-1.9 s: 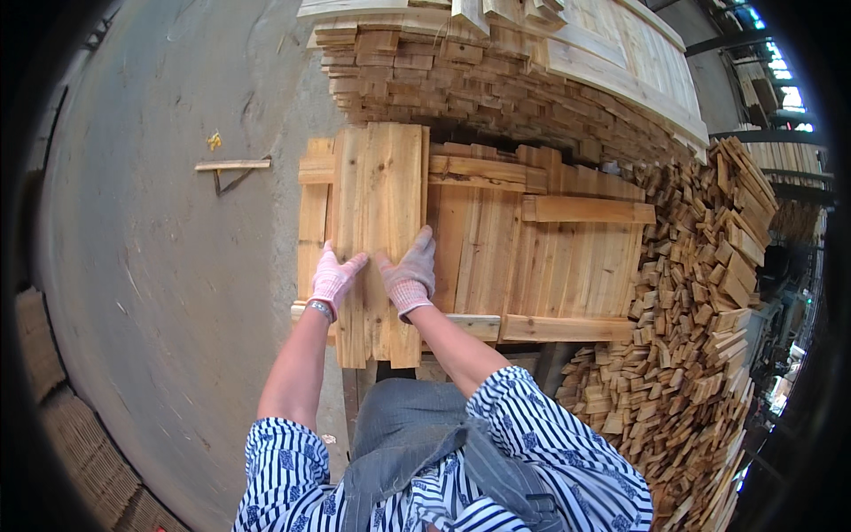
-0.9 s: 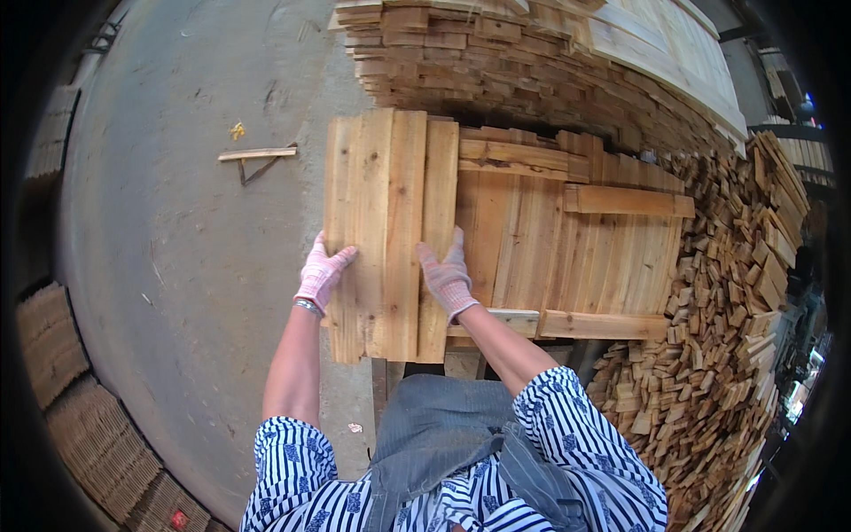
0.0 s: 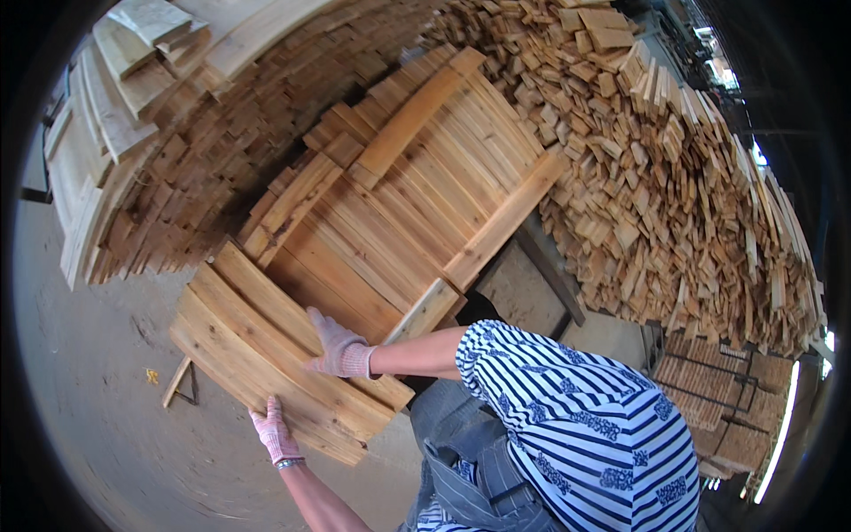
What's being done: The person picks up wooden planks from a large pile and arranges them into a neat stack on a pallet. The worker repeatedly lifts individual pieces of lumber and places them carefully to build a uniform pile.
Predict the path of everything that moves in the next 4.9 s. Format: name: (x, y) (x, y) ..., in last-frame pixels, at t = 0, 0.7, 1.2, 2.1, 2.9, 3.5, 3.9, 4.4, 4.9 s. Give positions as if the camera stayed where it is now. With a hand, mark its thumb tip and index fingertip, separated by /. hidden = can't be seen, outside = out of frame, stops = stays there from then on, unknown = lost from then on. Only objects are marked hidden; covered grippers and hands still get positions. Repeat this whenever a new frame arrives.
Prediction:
left hand: (270, 396)/(254, 395) (320, 306)/(260, 341) (322, 337)/(256, 363) (326, 337)/(260, 363) (329, 330)/(265, 358) (326, 316)/(262, 349) (327, 310)/(261, 343) (333, 313)/(267, 346) (332, 314)/(267, 338)
right hand: (310, 365)/(316, 308) (400, 171)/(398, 150) (362, 95)/(373, 95) (399, 71)/(408, 73) (369, 86)/(364, 80) (301, 141)/(307, 137) (310, 140)/(309, 135) (317, 147)/(312, 141) (343, 194)/(309, 169)

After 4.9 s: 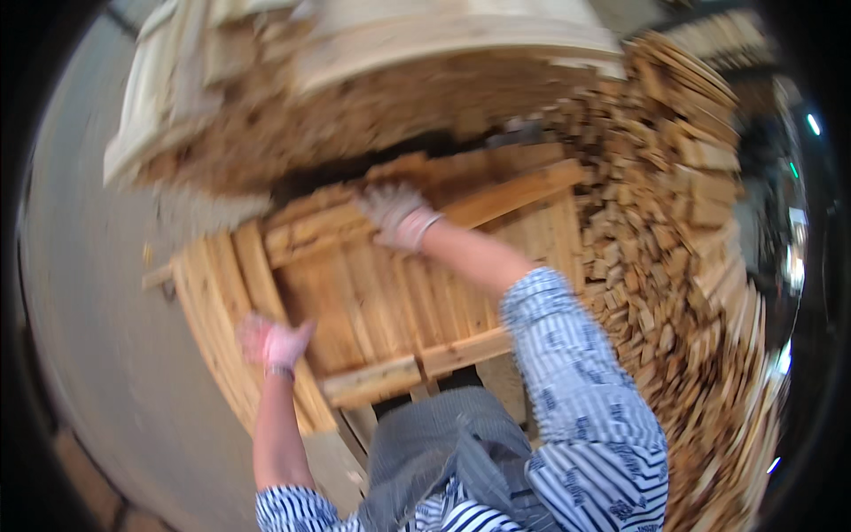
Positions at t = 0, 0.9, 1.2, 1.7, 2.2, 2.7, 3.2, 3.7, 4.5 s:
left hand: (309, 330)/(247, 316) (315, 314)/(250, 294) (427, 309)/(399, 244) (571, 403)/(607, 358) (618, 415)/(637, 393) (651, 376)/(658, 361) (765, 474)/(768, 466) unknown
right hand: (370, 236)/(352, 196) (420, 240)/(418, 224) (480, 394)/(500, 364) (606, 473)/(607, 471) unknown

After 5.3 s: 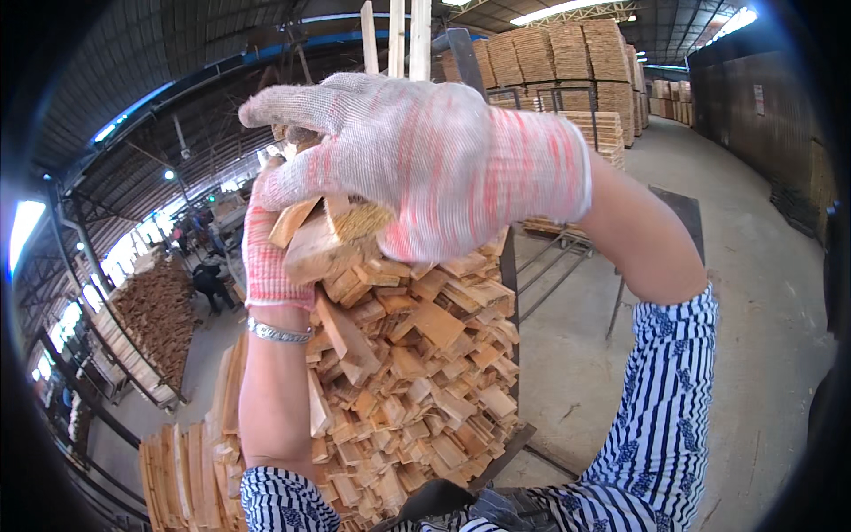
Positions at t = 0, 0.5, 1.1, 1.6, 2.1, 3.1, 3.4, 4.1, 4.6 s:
bundle of wooden planks: (332, 213) (362, 168) (382, 231) (390, 292) (238, 437) hidden hidden hidden outside
pale wooden plank: hidden hidden (317, 209) (339, 328) (167, 502) hidden hidden hidden outside
reddish wooden plank: hidden hidden (385, 170) (448, 281) (306, 407) hidden hidden outside outside
left hand: (262, 169)/(307, 145) (298, 135)/(336, 131) (338, 225)/(363, 218) (422, 393)/(408, 361) outside/(297, 526) unknown
right hand: (367, 208)/(281, 189) (345, 57)/(350, 40) (408, 179)/(387, 156) (479, 331)/(444, 307) (361, 506)/(336, 493) unknown

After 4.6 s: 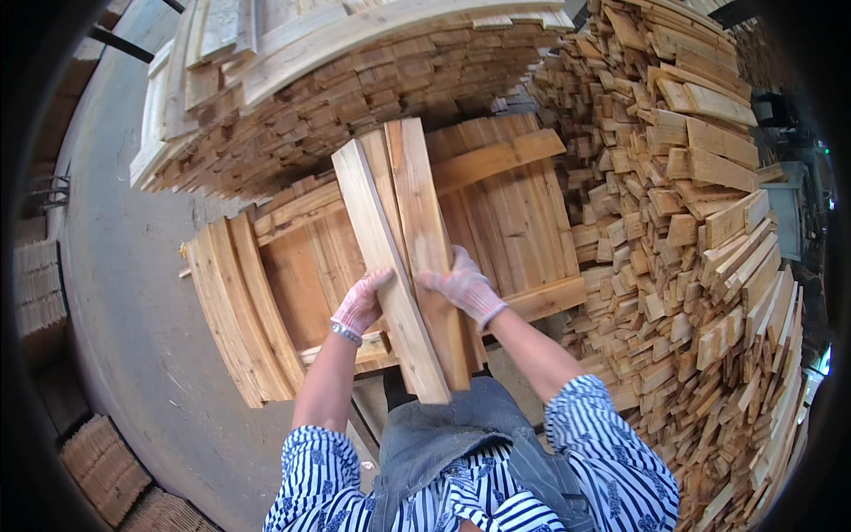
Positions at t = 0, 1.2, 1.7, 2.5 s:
bundle of wooden planks: (412, 259) (495, 231) stops
pale wooden plank: (388, 273) (272, 305) (282, 301) (282, 301)
reddish wooden plank: (428, 253) (411, 262) (357, 260) (292, 299)
left hand: (385, 276)/(391, 269) (289, 309)/(243, 292) (277, 312)/(244, 299) (282, 328)/(252, 297)
right hand: (418, 280)/(442, 251) (401, 266)/(410, 240) (357, 284)/(393, 234) (283, 316)/(307, 278)

